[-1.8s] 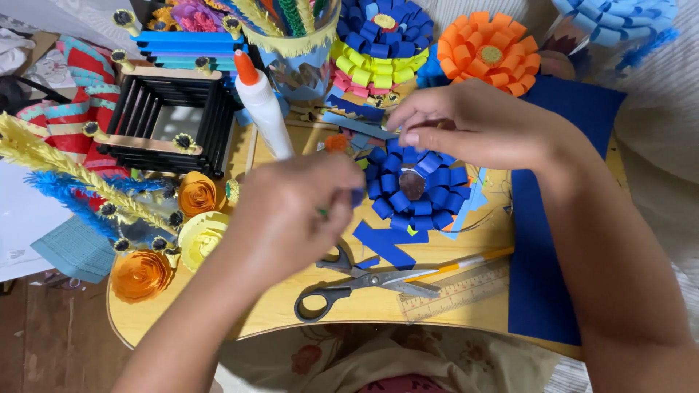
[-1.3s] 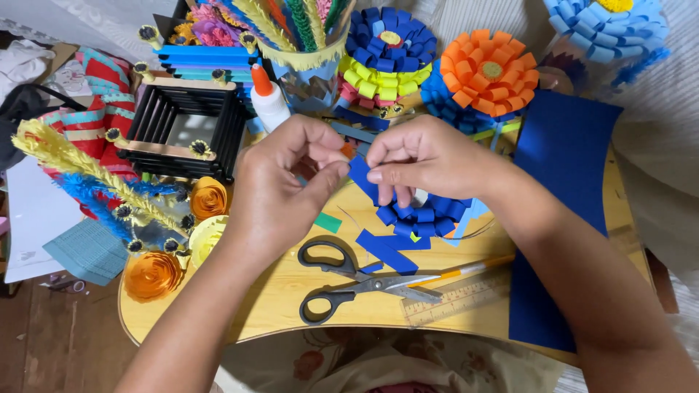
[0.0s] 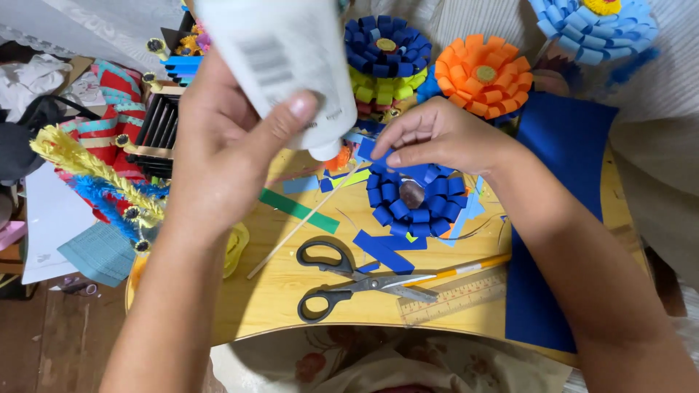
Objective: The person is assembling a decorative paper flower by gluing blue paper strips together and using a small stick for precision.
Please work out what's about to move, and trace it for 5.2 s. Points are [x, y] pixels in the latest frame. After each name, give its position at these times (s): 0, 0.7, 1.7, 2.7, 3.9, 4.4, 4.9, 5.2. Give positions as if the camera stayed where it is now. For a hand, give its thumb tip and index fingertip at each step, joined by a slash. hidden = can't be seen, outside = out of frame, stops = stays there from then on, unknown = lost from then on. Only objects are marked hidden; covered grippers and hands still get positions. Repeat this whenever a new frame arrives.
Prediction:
white glue bottle with orange nozzle: [286, 66] [280, 86] [287, 93] [278, 86] [269, 127] [282, 125] [277, 119] [277, 122]
dark blue paper strip petal: [378, 156] [376, 175] [377, 173] [373, 179] [379, 159] [390, 165] [370, 156] [372, 132]
left hand: [309, 102]/[287, 48] [311, 129]/[273, 74] [320, 137]/[285, 72] [317, 131]/[272, 69] [295, 133]/[307, 140] [260, 137]/[288, 146] [278, 150]/[304, 148] [298, 174]/[318, 174]
right hand: [388, 165]/[371, 152] [389, 180]/[372, 173] [390, 177]/[371, 168] [390, 183]/[369, 175] [395, 163]/[378, 155] [403, 148]/[375, 150] [391, 158]/[373, 150] [392, 129]/[384, 131]

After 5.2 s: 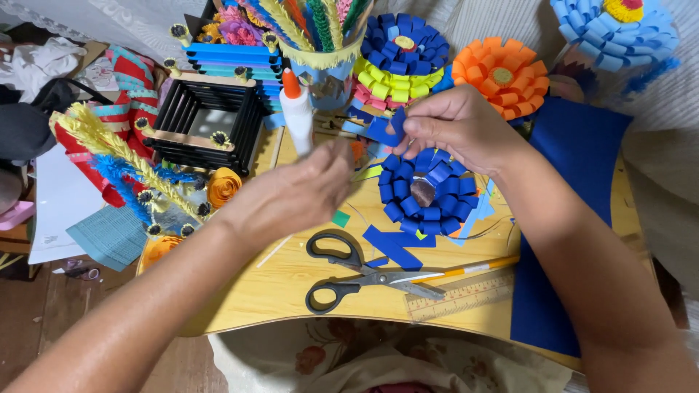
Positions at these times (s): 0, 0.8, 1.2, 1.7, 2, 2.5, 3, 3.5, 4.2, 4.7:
dark blue paper strip petal: [386, 129] [376, 123] [372, 126] [378, 136] [378, 138] [383, 147] [394, 166] [394, 163] [393, 155] [389, 158]
left hand: [310, 167]/[329, 169] [377, 140]/[370, 136] [368, 138]/[368, 142] [372, 145]/[369, 151] [368, 142]/[370, 152] [369, 145]/[373, 151] [388, 170]/[381, 181] [389, 171]/[384, 179] [390, 162]/[381, 134] [391, 162]/[382, 137]
right hand: [406, 127]/[397, 129] [384, 136]/[387, 119] [381, 139]/[385, 113] [383, 137]/[386, 135] [382, 138]/[384, 137] [384, 153]/[388, 148] [409, 171]/[399, 169] [408, 173]/[403, 172] [406, 151]/[398, 150] [398, 160]/[391, 154]

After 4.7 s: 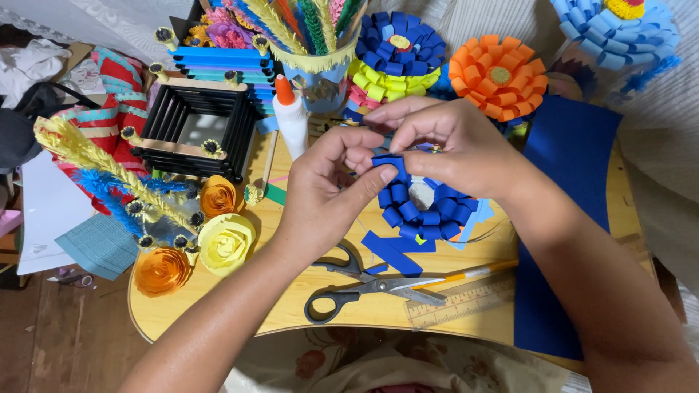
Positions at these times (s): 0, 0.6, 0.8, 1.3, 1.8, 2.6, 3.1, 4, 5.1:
dark blue paper strip petal: [389, 165] [388, 151] [385, 147] [386, 151] [398, 117] [390, 136] [384, 148] [394, 130] [383, 144]
left hand: [392, 170]/[382, 143] [380, 168]/[381, 133] [381, 165]/[377, 130] [380, 169]/[381, 134] [418, 202]/[379, 109] [398, 175]/[372, 99] [374, 163]/[380, 126] [401, 185]/[384, 110] [376, 161]/[383, 129]
right hand: [398, 166]/[391, 160] [403, 150]/[393, 147] [406, 143]/[388, 136] [400, 162]/[394, 159] [413, 127]/[409, 125] [400, 145]/[392, 143] [404, 163]/[388, 152] [406, 131]/[401, 130] [402, 151]/[392, 145]

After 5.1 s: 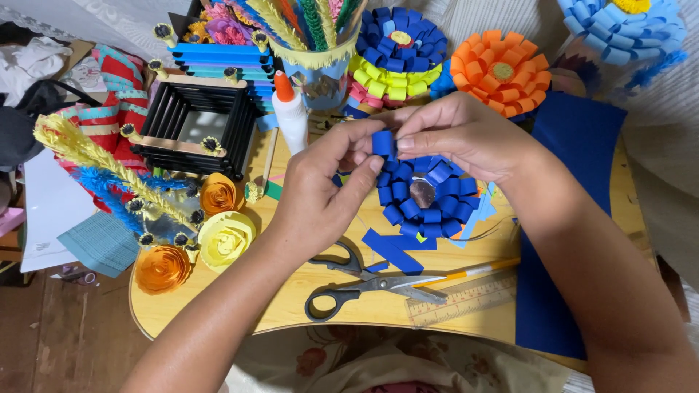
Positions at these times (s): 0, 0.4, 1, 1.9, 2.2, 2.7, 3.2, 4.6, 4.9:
dark blue paper strip petal: [383, 143] [381, 141] [393, 132] [395, 137] [402, 127] [403, 118] [392, 131] [396, 157] [397, 182]
unfinished dark blue paper flower: [427, 194] [427, 194] [427, 194] [427, 194] [427, 194] [427, 194] [427, 194] [424, 197] [412, 211]
left hand: [377, 160]/[383, 128] [373, 157]/[379, 119] [410, 187]/[398, 115] [388, 162]/[391, 119] [391, 150]/[388, 101] [390, 131]/[401, 114] [393, 133]/[389, 116] [387, 170]/[398, 143] [385, 193]/[404, 172]
right hand: [403, 149]/[393, 144] [398, 151]/[391, 147] [401, 138]/[392, 138] [407, 143]/[400, 140] [416, 133]/[410, 135] [410, 128]/[409, 133] [404, 135]/[398, 134] [434, 183]/[416, 137] [422, 176]/[396, 133]

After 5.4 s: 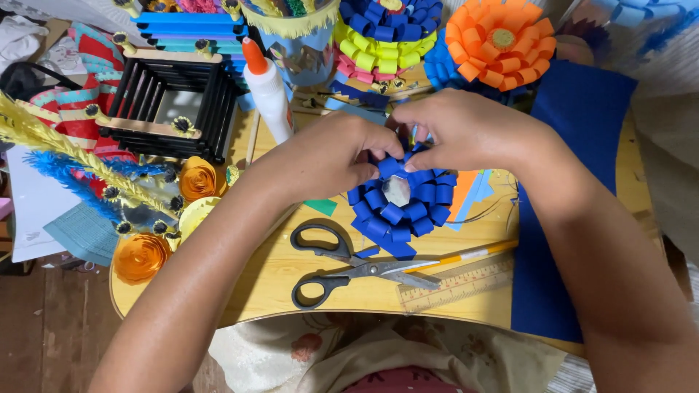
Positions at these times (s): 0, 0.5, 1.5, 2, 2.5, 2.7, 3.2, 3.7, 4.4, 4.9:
large dark blue paper sheet: [552, 202] [552, 202] [552, 202] [552, 202] [580, 234] [607, 240] [584, 211] stops
left hand: [373, 171]/[402, 161] [371, 167]/[399, 157] [364, 167]/[399, 158] [369, 169]/[400, 157] [371, 169]/[399, 156] [372, 168]/[400, 154] [374, 171]/[398, 158] [373, 177]/[389, 167] [371, 178]/[383, 171] [370, 177]/[381, 169]
right hand: [411, 167]/[397, 141] [407, 163]/[390, 136] [439, 105]/[412, 102] [502, 95]/[490, 79] [521, 118]/[538, 155] [519, 154]/[547, 161] [416, 175]/[404, 174] [415, 181]/[404, 182] [416, 182]/[393, 186] [419, 187]/[393, 188]

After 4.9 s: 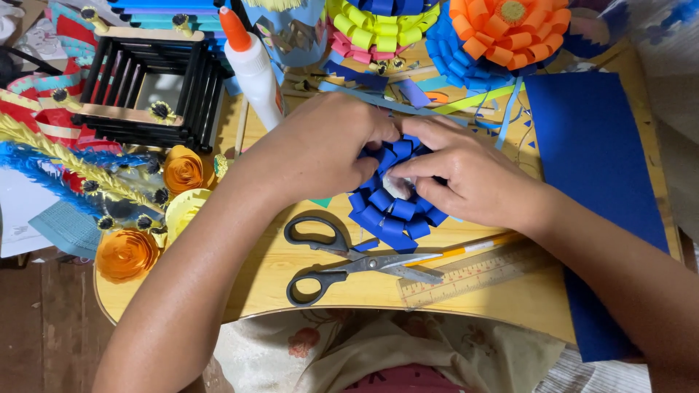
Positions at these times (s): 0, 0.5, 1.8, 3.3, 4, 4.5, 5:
unfinished dark blue paper flower: [398, 189] [394, 189] [405, 191] stops
thin wooden stick: hidden [343, 143] [375, 116] [389, 120] [394, 136] [393, 141] [375, 125]
left hand: [367, 165]/[379, 156] [283, 184]/[300, 185] [400, 143]/[403, 155] [400, 144]/[404, 141] [406, 154]/[407, 149] [408, 154]/[404, 156] [397, 145]/[394, 146]
right hand: [420, 176]/[392, 177] [417, 179]/[394, 193] [418, 183]/[414, 191] [413, 159]/[390, 148] [410, 156]/[394, 150] [412, 156]/[394, 147] [442, 169]/[410, 173]

